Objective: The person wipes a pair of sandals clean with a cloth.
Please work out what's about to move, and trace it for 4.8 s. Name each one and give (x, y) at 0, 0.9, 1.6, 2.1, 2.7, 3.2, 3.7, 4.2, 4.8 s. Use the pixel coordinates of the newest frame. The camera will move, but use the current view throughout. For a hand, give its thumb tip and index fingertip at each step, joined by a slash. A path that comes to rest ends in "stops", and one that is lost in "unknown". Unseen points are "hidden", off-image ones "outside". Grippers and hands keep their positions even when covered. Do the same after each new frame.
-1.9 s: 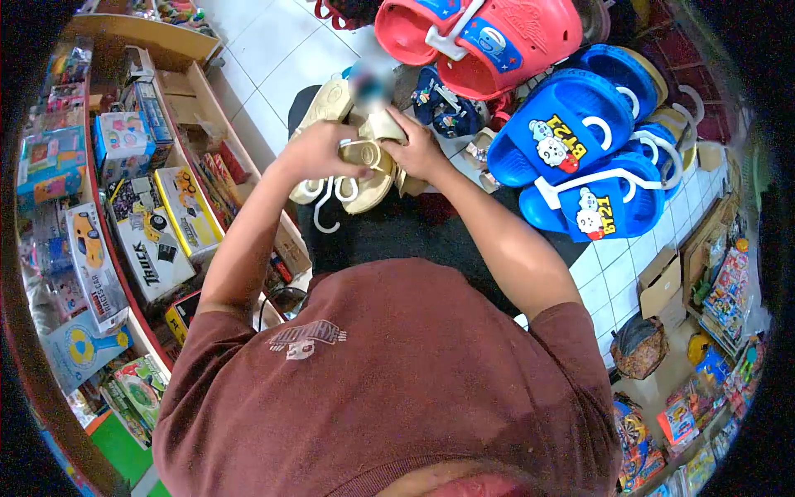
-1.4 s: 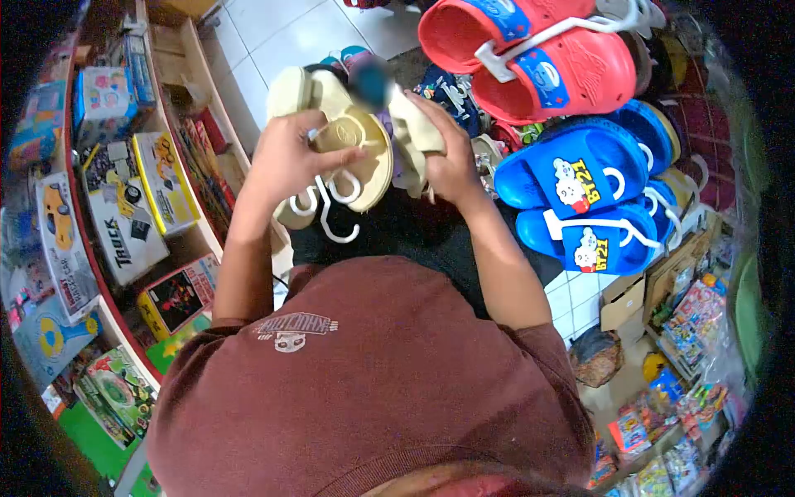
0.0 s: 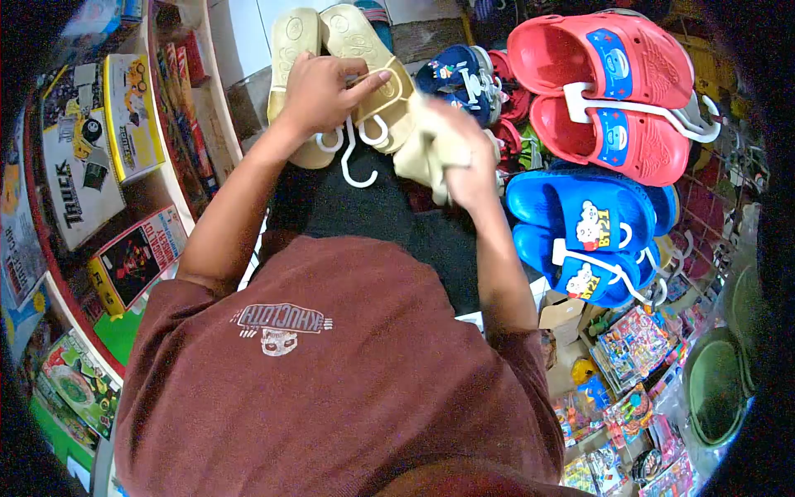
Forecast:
beige slide sandal: (369, 77) (366, 48) (364, 43) (383, 73) (381, 72) (375, 116) (384, 109) (375, 107) (384, 108)
beige slide sandal: (296, 62) (309, 49) (307, 50) (306, 56) (328, 62) (330, 62) (312, 73) (307, 104) (309, 105)
pale yellow cloth: (430, 149) (401, 87) (399, 91) (419, 108) (390, 111) (394, 101) (409, 92) (394, 88) (412, 110)
white plastic sandal hanger: (352, 143) (359, 138) (358, 138) (359, 136) (342, 162) (346, 154) stops
left hand: (386, 79)/(356, 88) (379, 68)/(362, 77) (379, 67)/(362, 75) (389, 70)/(368, 77) (369, 96)/(365, 101) (367, 85)/(354, 94) (380, 91)/(361, 94) (346, 84)/(355, 81) (356, 105)/(368, 99)
right hand: (430, 138)/(423, 107) (399, 100)/(409, 51) (409, 100)/(408, 58) (427, 77)/(408, 78) (368, 139)/(392, 79) (384, 119)/(396, 75) (392, 101)/(406, 67) (381, 106)/(398, 66) (413, 89)/(402, 89)

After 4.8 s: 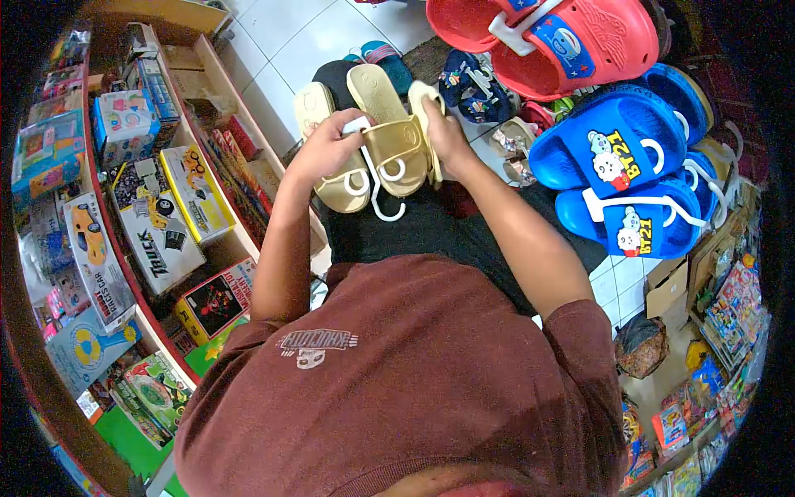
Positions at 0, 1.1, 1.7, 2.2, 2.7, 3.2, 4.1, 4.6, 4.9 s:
beige slide sandal: (389, 130) (386, 126) (375, 131) (373, 138) (378, 133) (372, 131) (360, 98) (367, 99) (366, 91)
pale yellow cloth: (427, 124) (425, 122) (399, 110) (391, 104) (389, 102) (378, 100) (430, 165) (432, 154) (427, 148)
white plastic sandal hanger: (375, 176) (368, 174) (368, 172) (357, 165) (354, 160) (344, 157) (357, 134) (339, 118) (340, 113)
left hand: (363, 136)/(374, 127) (353, 126)/(364, 113) (352, 123)/(356, 105) (350, 117)/(358, 102) (356, 109)/(358, 107) (351, 101)/(350, 100) (332, 85)/(339, 83) (301, 83)/(310, 81) (306, 81)/(316, 79)
right hand: (417, 105)/(413, 109) (403, 115)/(401, 101) (377, 167)/(389, 91) (389, 174)/(373, 116) (382, 164)/(381, 116) (397, 154)/(378, 114) (377, 128)/(394, 153) (400, 127)/(399, 130) (401, 112)/(395, 117)

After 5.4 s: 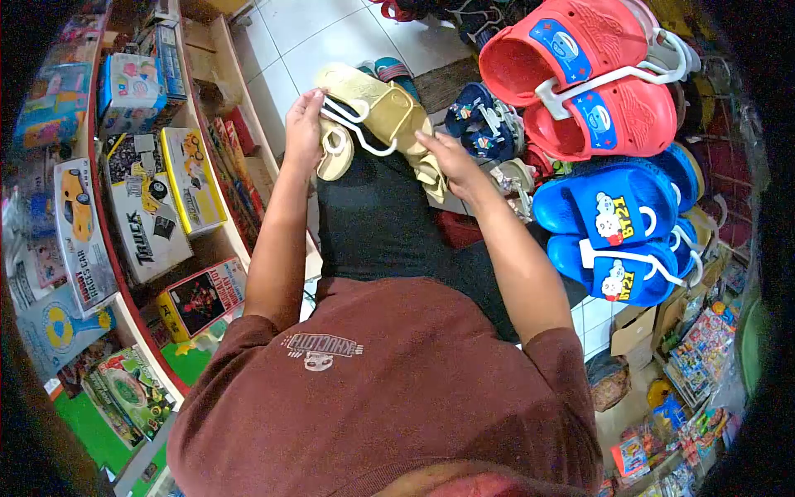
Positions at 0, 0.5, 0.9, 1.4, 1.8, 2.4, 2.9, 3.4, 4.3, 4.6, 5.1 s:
beige slide sandal: (379, 109) (422, 93) (435, 134) (445, 137) (435, 139) (417, 128) (318, 33) (361, 92) (420, 121) (425, 121) (434, 118)
beige slide sandal: (333, 149) (313, 135) (345, 64) (381, 88) (381, 80) stops
pale yellow cloth: (430, 171) (431, 158) (443, 173) (452, 179) (453, 183) (464, 140) (452, 138) (451, 159) (437, 158) (438, 162) (451, 157)
white plastic sandal hanger: (354, 124) (330, 120) (385, 65) (410, 90) (408, 89) hidden hidden hidden hidden hidden hidden
left hand: (319, 91)/(328, 89) (303, 77)/(313, 78) (372, 30)/(368, 32) (387, 65)/(383, 63) (419, 47)/(412, 48) (406, 134)/(412, 105) (319, 47)/(343, 4) (315, 81)/(374, 67) (384, 113)/(436, 109) (390, 113)/(438, 110) (405, 114)/(447, 112)
right hand: (416, 133)/(405, 137) (435, 119)/(422, 122) (442, 140)/(434, 142) (450, 146)/(446, 147) (441, 148)/(441, 152) (467, 128)/(457, 119) (463, 105)/(436, 112) (451, 160)/(453, 141) (435, 178)/(436, 138) (422, 178)/(437, 140) (439, 151)/(457, 131)

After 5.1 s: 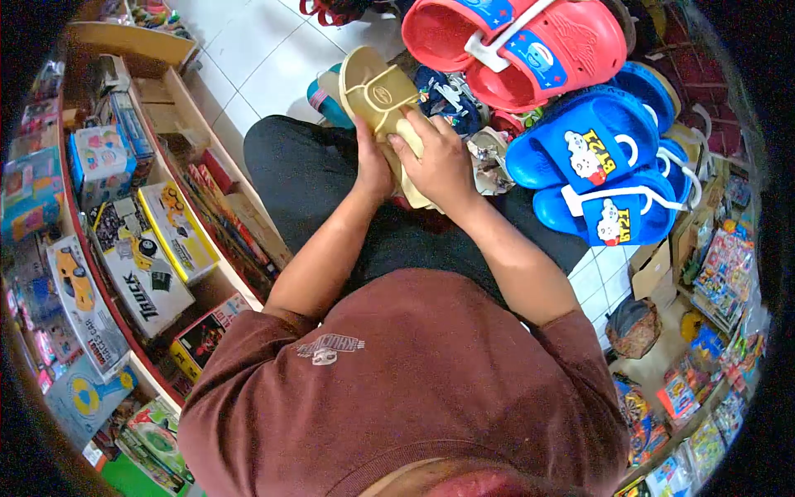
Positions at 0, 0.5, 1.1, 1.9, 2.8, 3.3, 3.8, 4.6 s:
beige slide sandal: (384, 109) (383, 103) (383, 102) (373, 97) (384, 75) (399, 125) (399, 131) (350, 154)
pale yellow cloth: (409, 143) (414, 139) (406, 128) (386, 127) (408, 107) (432, 129) (436, 126) (433, 141)
left hand: (353, 114)/(396, 100) (346, 117)/(392, 99) (359, 125)/(396, 105) (344, 114)/(388, 97) (383, 118)/(399, 97) (367, 117)/(394, 105) (376, 104)/(396, 102) (353, 134)/(350, 106)
right hand: (395, 139)/(408, 115) (391, 150)/(426, 104) (395, 126)/(394, 102) (385, 141)/(389, 102) (389, 134)/(403, 81) (446, 88)/(438, 84) (457, 89)/(442, 82) (429, 122)/(425, 105)

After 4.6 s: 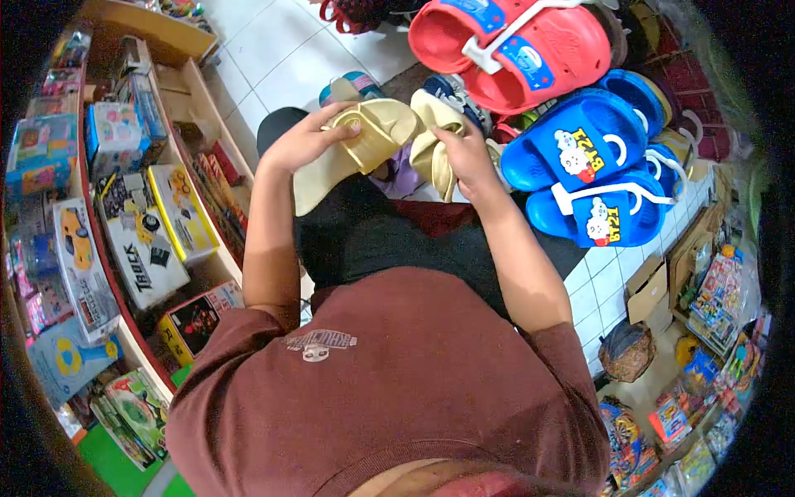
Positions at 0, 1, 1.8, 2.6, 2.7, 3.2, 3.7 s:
beige slide sandal: (354, 149) (354, 185) (360, 183) (358, 184) (360, 180) (324, 134) (411, 160)
pale yellow cloth: (434, 143) (395, 171) (406, 160) (422, 197) (432, 187) (428, 152) (434, 131)
left hand: (359, 129)/(358, 105) (360, 169)/(371, 151) (371, 171)/(372, 152) (370, 171)/(370, 162) (371, 164)/(365, 154) (314, 104)/(327, 107) (396, 111)/(432, 116)
right hand: (430, 124)/(429, 109) (406, 186)/(379, 159) (415, 175)/(391, 156) (424, 203)/(405, 190) (426, 192)/(411, 181) (422, 151)/(411, 128) (416, 143)/(418, 105)

